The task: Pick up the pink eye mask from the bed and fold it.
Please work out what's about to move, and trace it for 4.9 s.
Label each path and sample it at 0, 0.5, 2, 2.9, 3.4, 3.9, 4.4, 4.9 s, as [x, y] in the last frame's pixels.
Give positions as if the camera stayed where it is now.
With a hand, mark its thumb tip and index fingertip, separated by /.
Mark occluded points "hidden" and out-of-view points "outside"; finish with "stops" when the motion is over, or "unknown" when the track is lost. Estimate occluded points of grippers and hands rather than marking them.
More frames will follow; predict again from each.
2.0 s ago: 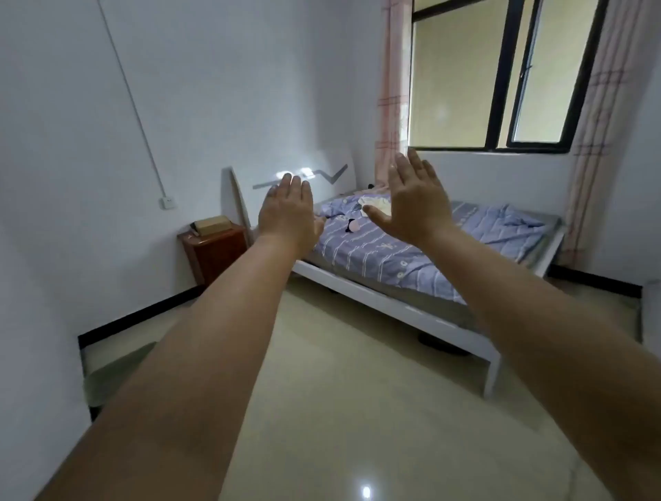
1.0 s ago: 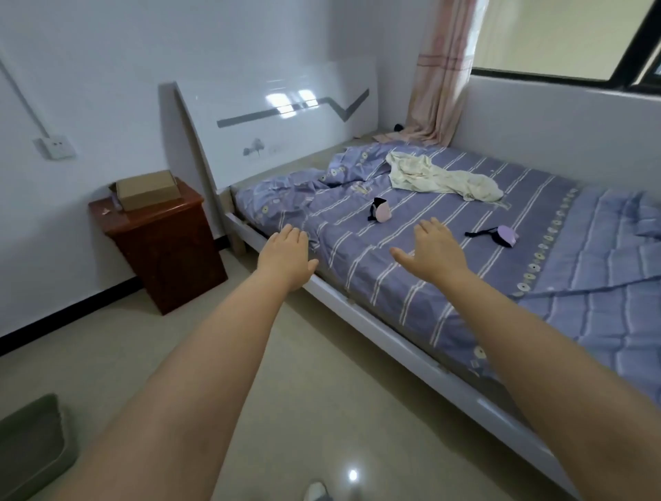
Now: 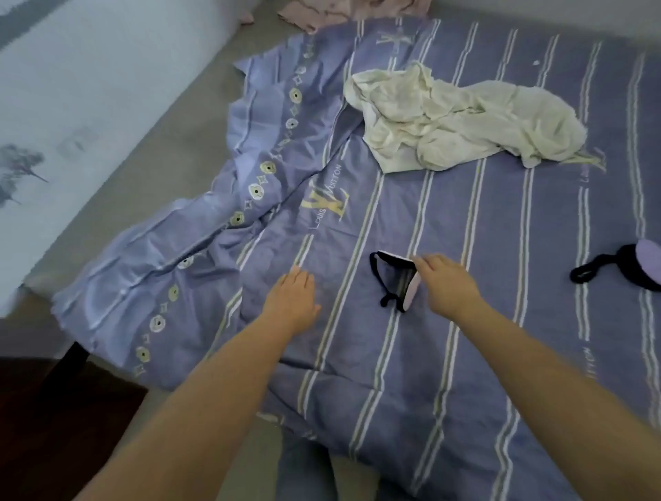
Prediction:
pink eye mask: [406, 283] [391, 288] outside outside outside outside outside outside
left hand: [318, 298]/[309, 265] [324, 299]/[320, 272] outside outside outside outside outside outside
right hand: [427, 290]/[415, 255] [400, 291]/[395, 286] outside unknown

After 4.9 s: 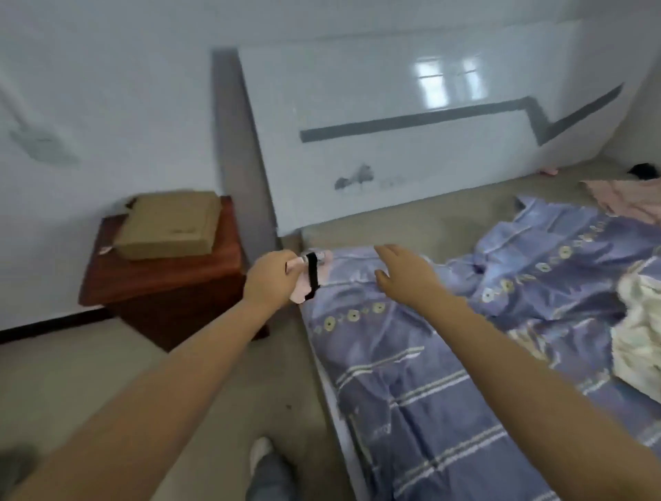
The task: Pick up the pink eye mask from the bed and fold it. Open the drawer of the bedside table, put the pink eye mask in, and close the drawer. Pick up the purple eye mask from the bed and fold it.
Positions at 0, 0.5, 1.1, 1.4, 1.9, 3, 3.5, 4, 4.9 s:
pink eye mask: [310, 275] [119, 320] [137, 309] [125, 336] [132, 301] hidden hidden hidden hidden
red-brown wooden drawer: [171, 297] [171, 297] [168, 293] [164, 304] [161, 310] [187, 299] hidden hidden hidden
left hand: [302, 258]/[297, 268] [106, 319]/[100, 323] [126, 309]/[123, 308] [116, 337]/[117, 335] [115, 307]/[121, 306] [359, 352]/[377, 319] outside outside outside
right hand: [378, 265]/[377, 241] [221, 290]/[232, 276] [213, 281]/[231, 270] [219, 304]/[236, 292] [178, 326]/[181, 319] [396, 393]/[431, 381] outside outside outside

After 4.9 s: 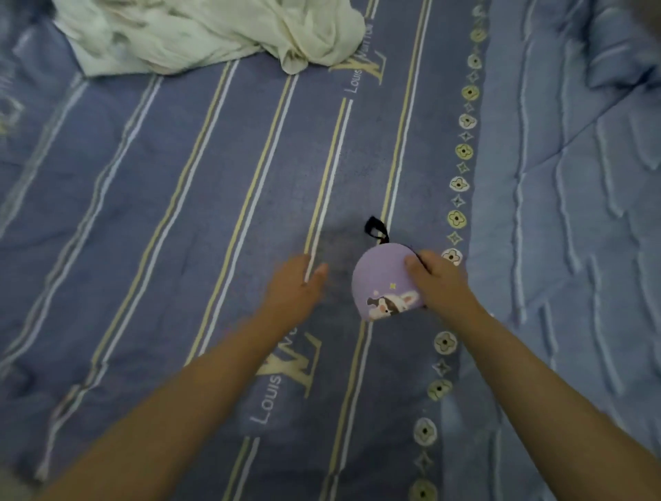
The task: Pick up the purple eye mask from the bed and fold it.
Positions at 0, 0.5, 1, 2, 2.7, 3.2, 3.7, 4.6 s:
purple eye mask: [387, 281] [428, 82] hidden hidden hidden hidden hidden hidden
right hand: [405, 255]/[409, 276] outside unknown

